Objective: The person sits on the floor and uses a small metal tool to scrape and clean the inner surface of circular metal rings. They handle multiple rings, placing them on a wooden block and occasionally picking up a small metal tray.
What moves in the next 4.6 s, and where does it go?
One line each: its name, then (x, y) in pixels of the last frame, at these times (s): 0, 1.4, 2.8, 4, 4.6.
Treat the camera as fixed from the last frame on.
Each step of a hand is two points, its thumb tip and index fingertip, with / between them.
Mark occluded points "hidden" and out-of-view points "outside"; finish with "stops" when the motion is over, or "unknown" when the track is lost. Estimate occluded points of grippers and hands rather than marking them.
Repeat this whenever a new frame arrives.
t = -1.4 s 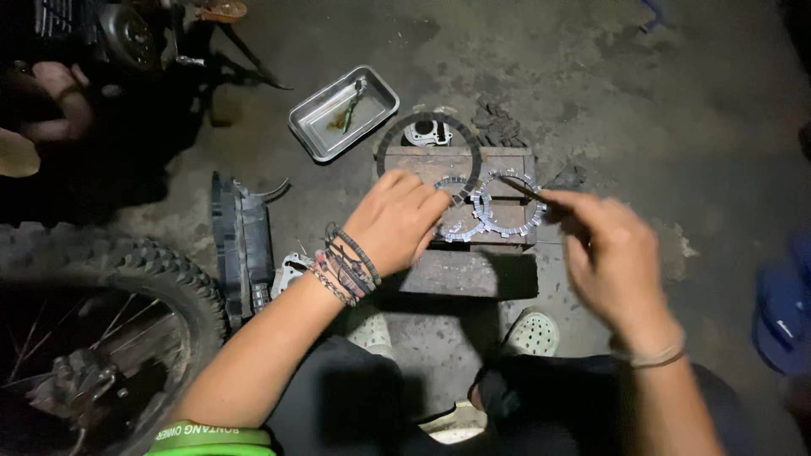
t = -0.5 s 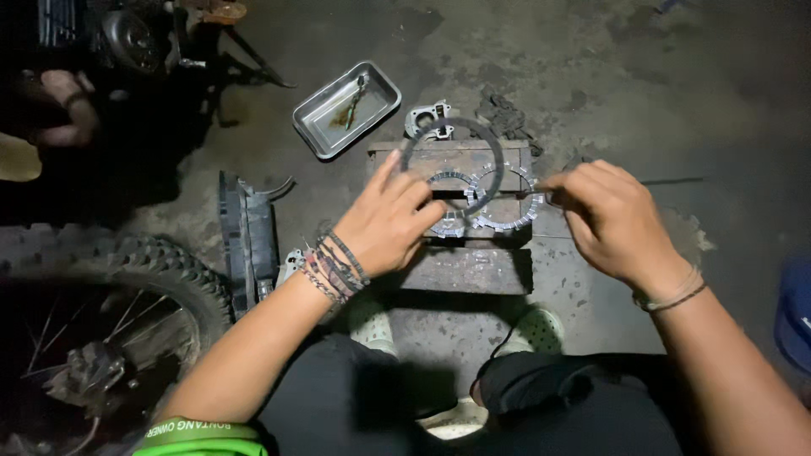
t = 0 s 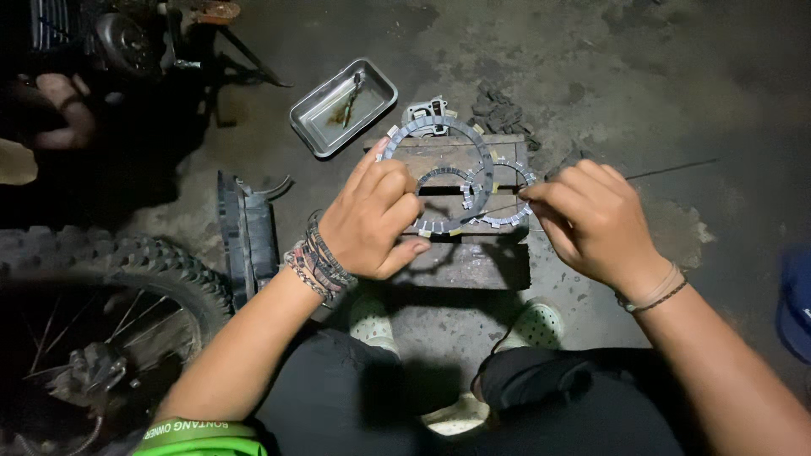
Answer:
orange and black hacksaw blade: (598, 181) (604, 189) (626, 185) (603, 191) (617, 185)
right hand: (532, 203)/(529, 199) (551, 192)/(544, 192) (543, 197)/(533, 201) (518, 211)/(514, 207) (537, 202)/(528, 200)

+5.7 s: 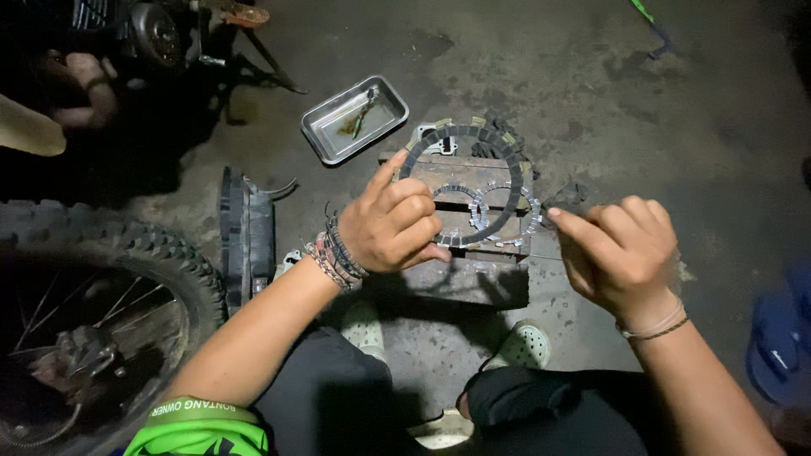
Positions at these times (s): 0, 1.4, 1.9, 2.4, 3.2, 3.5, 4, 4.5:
dark toothed clutch plate ring: (460, 185) (456, 178) (461, 183) (459, 182) (456, 184) (456, 184) (429, 152) (451, 197)
orange and black hacksaw blade: (608, 213) (602, 217) (594, 222) (584, 226) (590, 224) (593, 220) (571, 230) (525, 261)
left hand: (449, 264)/(432, 224) (449, 246)/(430, 217) (455, 250)/(434, 220) (453, 250)/(436, 218) (451, 249)/(432, 219) (452, 248)/(433, 218) (453, 207)/(430, 192) (480, 241)/(472, 219)
right hand: (561, 224)/(553, 212) (559, 222)/(538, 219) (543, 227)/(534, 225) (531, 233)/(524, 224) (539, 223)/(532, 223) (549, 223)/(538, 217) (550, 206)/(533, 195) (493, 224)/(488, 228)

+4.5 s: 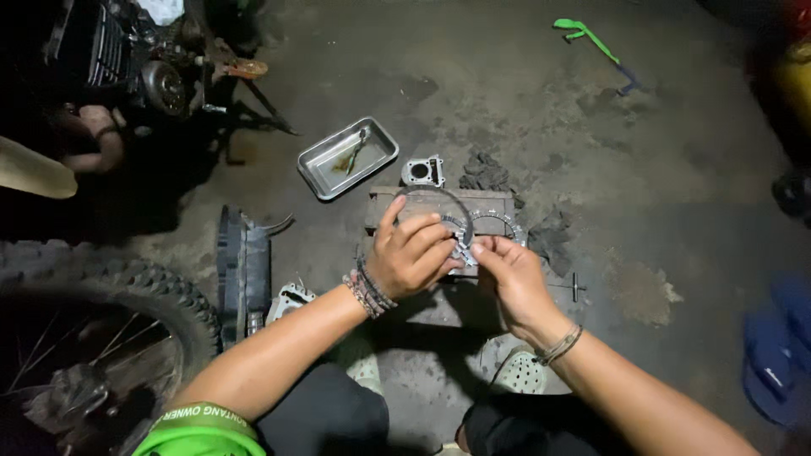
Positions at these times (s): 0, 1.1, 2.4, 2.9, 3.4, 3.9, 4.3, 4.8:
dark toothed clutch plate ring: (433, 223) (420, 283) (423, 283) (418, 279) (414, 279) (414, 183) (406, 189) (421, 193)
orange and black hacksaw blade: (507, 281) (555, 257) (536, 234) (540, 231) (483, 275) (446, 269) (462, 249) (454, 262)
left hand: (463, 263)/(454, 243) (435, 253)/(434, 248) (425, 239)/(434, 249) (427, 239)/(433, 244) (423, 227)/(429, 207) (409, 205)/(412, 217) (402, 206)/(402, 222) (418, 225)/(417, 241)
right hand: (475, 247)/(470, 252) (521, 237)/(507, 238) (493, 253)/(492, 241) (497, 254)/(494, 240) (456, 264)/(450, 259) (452, 214)/(441, 219) (457, 235)/(464, 208) (455, 225)/(454, 224)

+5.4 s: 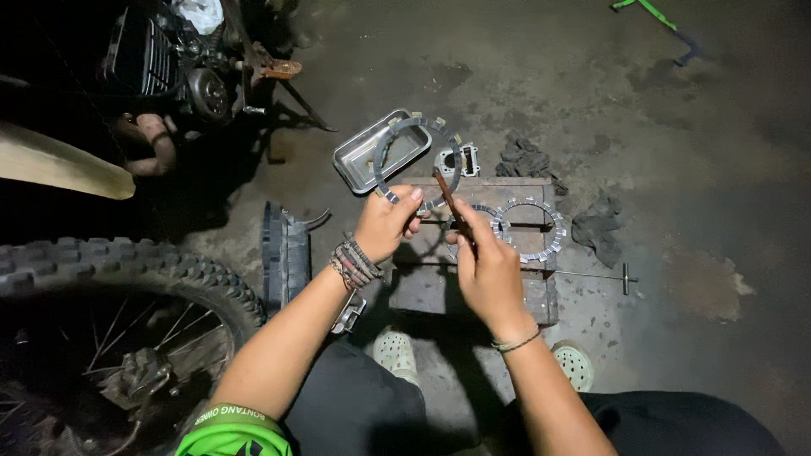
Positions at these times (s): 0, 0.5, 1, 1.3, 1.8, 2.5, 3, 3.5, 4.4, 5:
right hand: (463, 239)/(456, 199) (463, 244)/(442, 209) stops

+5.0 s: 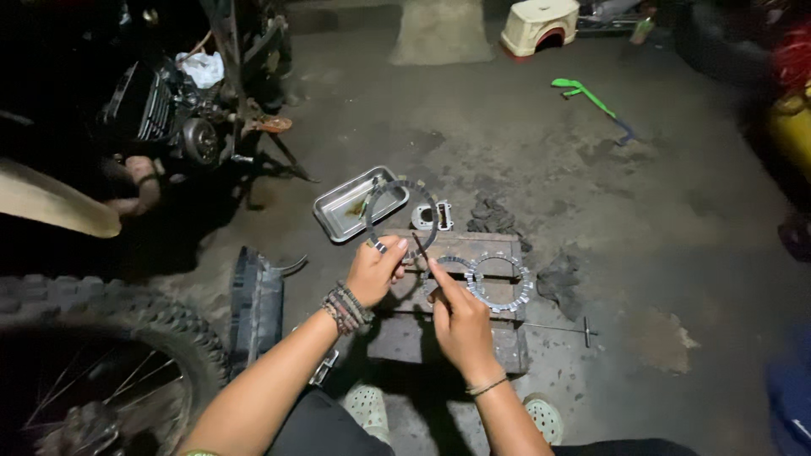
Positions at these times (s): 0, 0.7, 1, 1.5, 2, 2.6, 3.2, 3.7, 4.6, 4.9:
dark toothed clutch plate ring: (402, 218) (403, 218) (402, 219) (403, 219) (403, 218) (401, 216) (402, 214) (396, 210) (377, 202) (382, 202)
left hand: (405, 240)/(404, 264) (406, 239)/(403, 264) (406, 239)/(403, 266) (407, 241)/(403, 268) (405, 240)/(401, 266) (401, 237)/(394, 265) (403, 237)/(402, 263) (398, 235)/(402, 255) (382, 225)/(387, 249) (386, 226)/(392, 250)

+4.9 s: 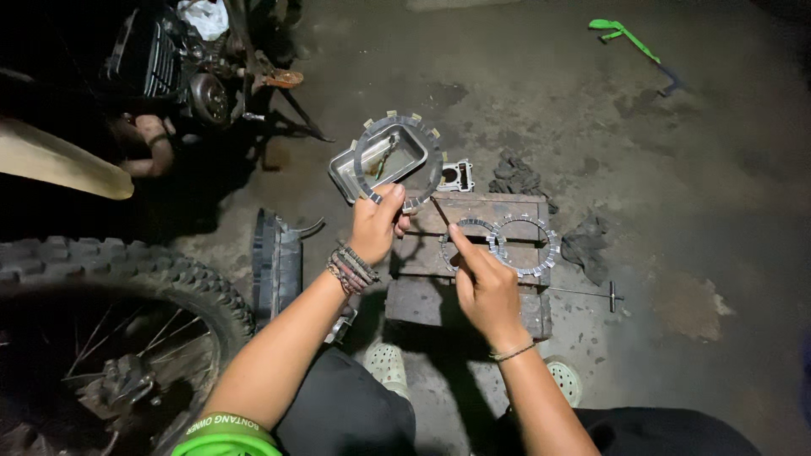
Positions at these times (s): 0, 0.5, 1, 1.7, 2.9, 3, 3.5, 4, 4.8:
dark toothed clutch plate ring: (398, 160) (400, 161) (403, 164) (419, 172) (397, 162) (406, 165) (408, 165) (401, 159) (393, 159)
left hand: (403, 186)/(409, 212) (404, 187)/(408, 215) (407, 189)/(409, 217) (419, 198)/(421, 220) (403, 186)/(408, 212) (410, 189)/(415, 214) (409, 193)/(416, 205) (405, 191)/(412, 206) (399, 183)/(403, 211)

